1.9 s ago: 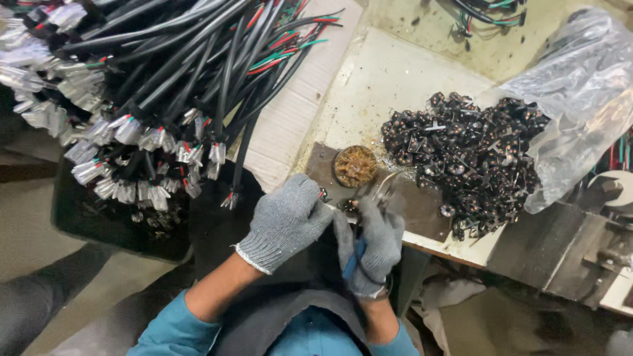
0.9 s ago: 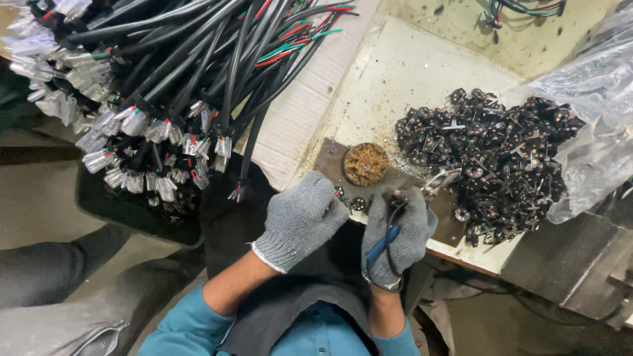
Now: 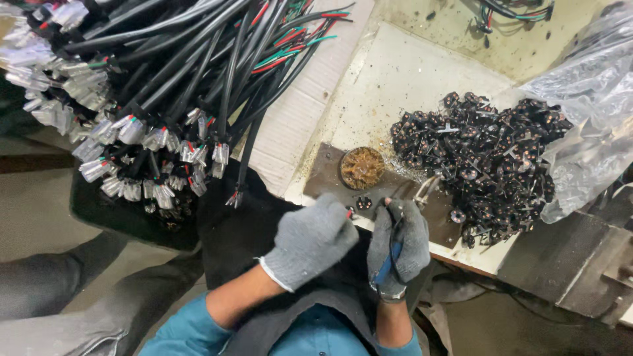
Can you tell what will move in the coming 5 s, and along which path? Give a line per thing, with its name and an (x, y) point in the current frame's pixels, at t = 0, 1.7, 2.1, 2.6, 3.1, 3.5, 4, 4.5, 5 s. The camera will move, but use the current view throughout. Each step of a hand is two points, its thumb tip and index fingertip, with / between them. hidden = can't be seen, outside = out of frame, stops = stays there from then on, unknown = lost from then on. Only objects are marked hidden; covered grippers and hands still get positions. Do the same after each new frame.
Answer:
blue-handled soldering iron: (405, 223) (424, 223) (474, 263) (427, 233) (409, 255) (404, 244) (414, 237) (405, 234) (406, 235)
black cable with coloured wires: hidden hidden hidden hidden (351, 249) (356, 239) (355, 230) (353, 250) (357, 253)
left hand: (348, 218)/(338, 218) outside (243, 52)/(226, 49) (234, 38)/(206, 16) (342, 255)/(349, 251) (341, 244)/(340, 239) (354, 235)/(352, 232) (352, 240)/(350, 242) (358, 255)/(356, 246)
right hand: (386, 209)/(402, 202) (414, 209)/(425, 193) (413, 215)/(424, 199) (410, 217)/(420, 206) (380, 246)/(396, 236) (370, 240)/(405, 222) (373, 233)/(410, 214) (368, 241)/(402, 213) (368, 240)/(404, 215)

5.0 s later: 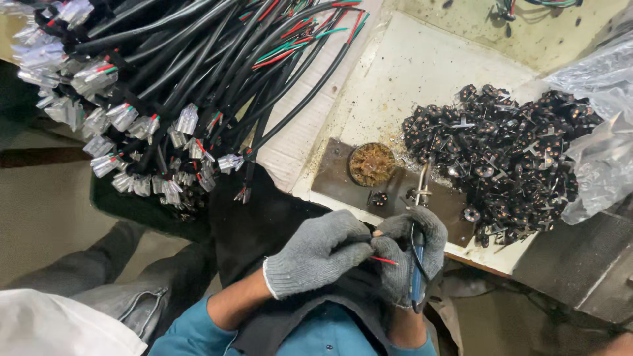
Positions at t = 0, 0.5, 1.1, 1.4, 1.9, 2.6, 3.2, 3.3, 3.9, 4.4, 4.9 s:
blue-handled soldering iron: (417, 232) (419, 242) (406, 247) (433, 254) (427, 267) (414, 262) (424, 259) (424, 261) (428, 261) (410, 268) (412, 265)
black cable with coloured wires: (366, 249) (361, 246) (340, 195) (341, 217) (363, 222) (364, 218) (366, 215) stops
left hand: (367, 252)/(365, 242) (365, 246)/(359, 236) (352, 197)/(345, 190) (363, 216)/(353, 204) (373, 231)/(363, 215) (372, 226)/(363, 215) (375, 229)/(363, 216) (372, 224)/(363, 213) (377, 229)/(364, 218) stops
right hand: (378, 237)/(415, 212) (381, 228)/(423, 216) (379, 236)/(403, 222) (422, 245)/(426, 222) (413, 250)/(414, 241) (403, 250)/(405, 240) (410, 252)/(409, 236) (415, 250)/(416, 235) (398, 240)/(411, 238) (403, 246)/(402, 240) (399, 251)/(401, 243)

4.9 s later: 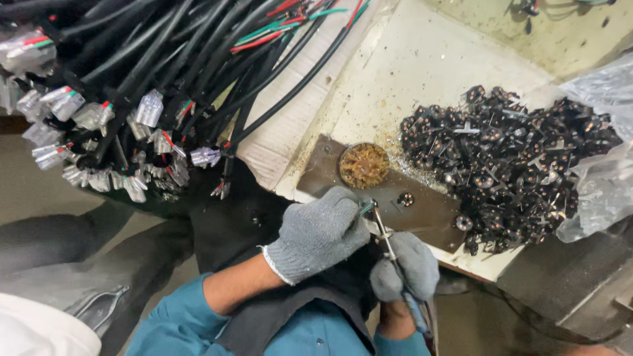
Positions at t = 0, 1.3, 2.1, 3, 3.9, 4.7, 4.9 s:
blue-handled soldering iron: (398, 267) (454, 263) (418, 263) (406, 256) (397, 251) (430, 238) (426, 240)
black cable with coloured wires: (358, 214) (358, 209) (346, 213) (339, 226) (345, 246) (322, 196) (327, 204)
small round black switch part: (368, 206) (368, 206) (357, 207) (358, 218) (350, 237) (351, 227) (351, 225)
left hand: (368, 229)/(351, 218) (364, 218)/(359, 207) (347, 223)/(338, 216) (341, 249)/(345, 231) (348, 258)/(345, 246) (337, 200)/(323, 198) (333, 218)/(321, 214)
right hand: (385, 252)/(388, 243) (451, 262)/(470, 244) (397, 240)/(402, 230) (377, 249)/(381, 252) (358, 247)/(385, 240) (404, 222)/(421, 225) (401, 220)/(411, 224)

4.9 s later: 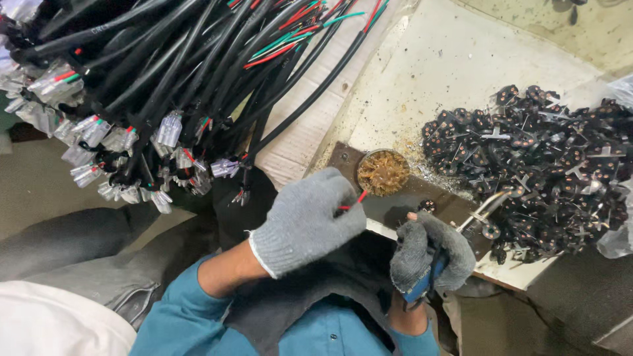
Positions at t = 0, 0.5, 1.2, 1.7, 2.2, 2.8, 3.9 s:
blue-handled soldering iron: (450, 244) (403, 240) (406, 229) (407, 228) (423, 265) (416, 268) (422, 259)
black cable with coloured wires: (346, 207) (344, 220) (355, 208) (353, 209) (356, 212) (362, 213) (365, 208)
small round black switch part: (371, 225) (372, 222) (369, 202) (369, 199) (368, 203) (370, 208) (371, 202)
left hand: (352, 221)/(340, 217) (360, 218)/(353, 212) (359, 219)/(354, 209) (366, 216)/(351, 207) (370, 220)/(349, 217) (369, 228)/(355, 218) (372, 217)/(355, 210)
right hand: (424, 223)/(435, 227) (356, 218)/(377, 206) (370, 210)/(380, 209) (382, 209)/(389, 206) (407, 261)/(408, 236) (406, 248)/(414, 235) (399, 245)/(409, 238)

